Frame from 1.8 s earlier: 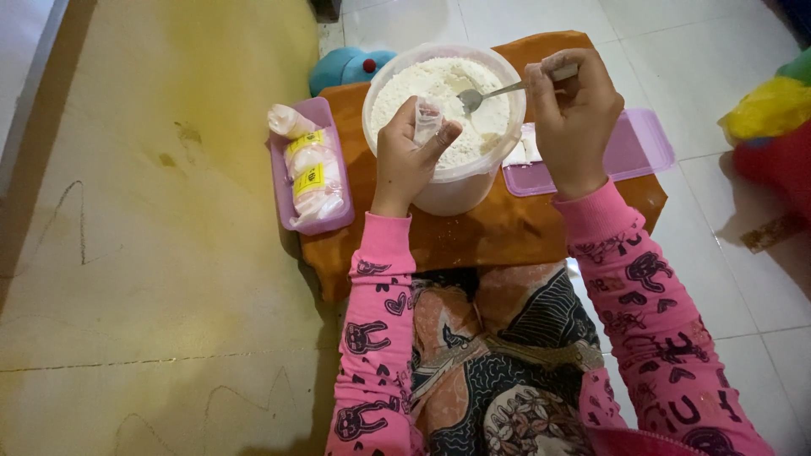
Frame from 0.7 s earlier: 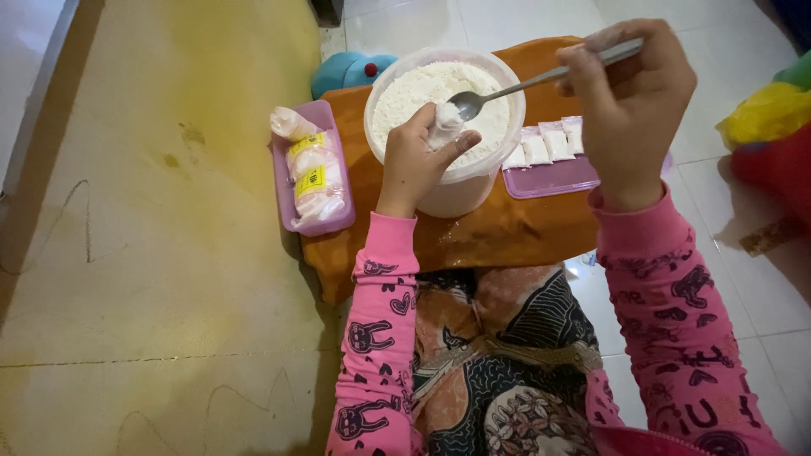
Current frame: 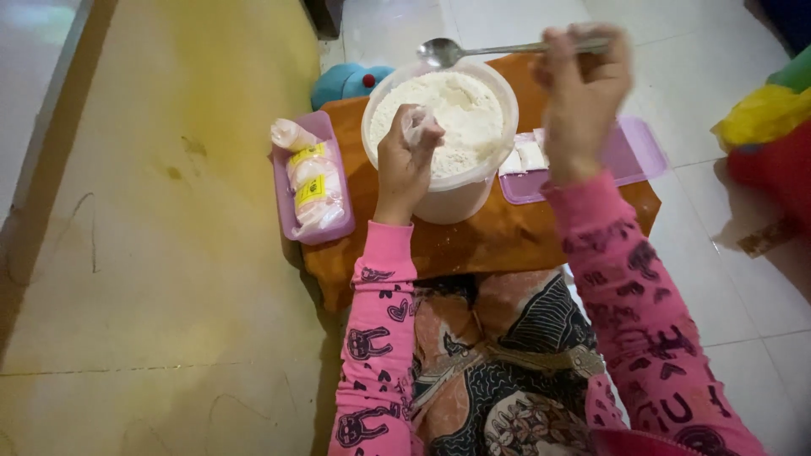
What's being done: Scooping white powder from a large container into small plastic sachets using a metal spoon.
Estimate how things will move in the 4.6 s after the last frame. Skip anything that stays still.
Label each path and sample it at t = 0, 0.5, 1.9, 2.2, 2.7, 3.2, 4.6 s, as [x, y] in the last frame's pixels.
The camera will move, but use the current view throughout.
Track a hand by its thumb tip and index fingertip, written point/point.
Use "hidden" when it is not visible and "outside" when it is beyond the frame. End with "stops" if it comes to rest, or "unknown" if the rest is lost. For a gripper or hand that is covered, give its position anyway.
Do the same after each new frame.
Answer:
metal spoon: [507, 49] [470, 69] [470, 69] [470, 70] [474, 71] [510, 69] [496, 82]
small clear plastic sachet: [416, 125] [426, 122] [403, 116] stops
left hand: [443, 129]/[432, 112] [460, 130]/[437, 107] [435, 113]/[409, 93] [434, 113]/[406, 95] [436, 112]/[416, 98] [430, 116]/[409, 93] [431, 114]/[419, 99]
right hand: [554, 37]/[574, 34] [496, 55]/[508, 52] [494, 57]/[507, 48] [497, 56]/[508, 50] [500, 56]/[512, 53] [545, 54]/[551, 40] [517, 68]/[532, 53]

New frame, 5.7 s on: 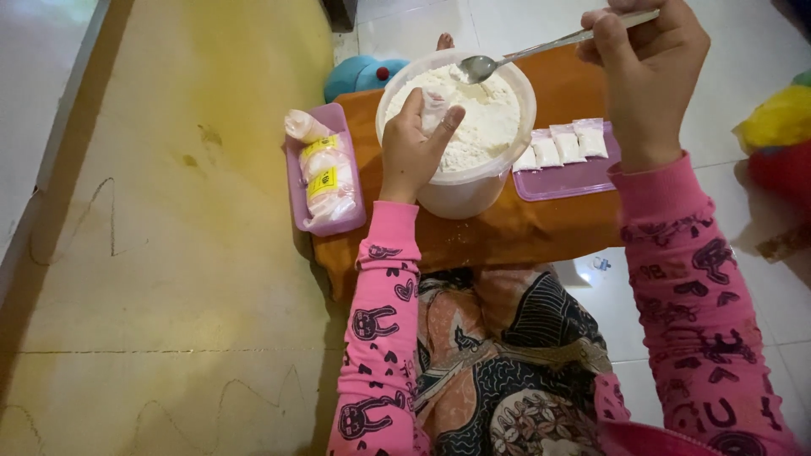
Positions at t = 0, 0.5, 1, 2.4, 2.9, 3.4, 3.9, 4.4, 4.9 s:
metal spoon: [551, 44] [508, 78] [526, 58] [544, 94] [546, 96] [553, 89] [526, 89] [521, 93] [559, 65]
left hand: [461, 108]/[445, 111] [475, 120]/[443, 121] [461, 109]/[444, 107] [455, 106]/[439, 105] [453, 106]/[438, 107] [454, 107]/[439, 107] [454, 109]/[439, 109] [455, 108]/[441, 111] [465, 116]/[444, 122]
right hand: [600, 18]/[612, 10] [530, 59]/[546, 49] [564, 40]/[584, 36] [559, 89]/[581, 77] [562, 90]/[583, 79] [570, 82]/[594, 74] [536, 82]/[556, 74] [533, 85]/[549, 76] [598, 48]/[621, 43]

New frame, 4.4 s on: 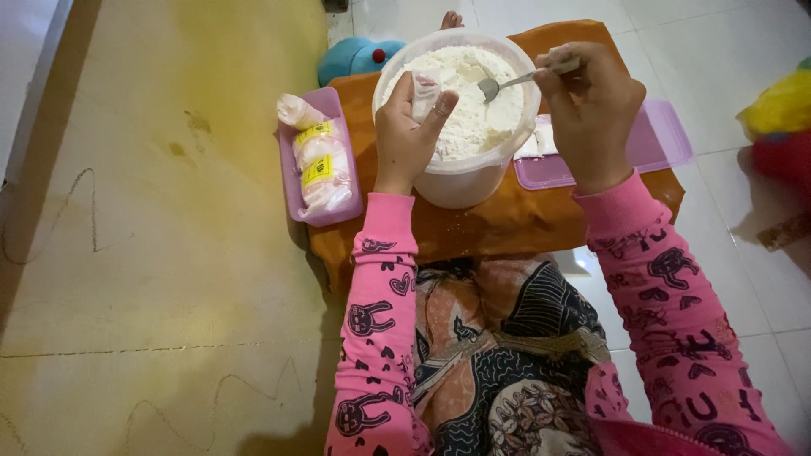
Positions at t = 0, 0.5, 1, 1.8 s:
metal spoon: [525, 79] [565, 49] [530, 62] [573, 44]
small clear plastic sachet: [426, 95] [434, 102] [444, 107] [415, 96]
left hand: [456, 95]/[440, 97] [466, 103]/[443, 110] [478, 116]/[445, 112] [437, 96]/[425, 70]
right hand: [537, 71]/[555, 61] [607, 31]/[632, 25] [567, 43]/[592, 28] [633, 17]/[653, 7]

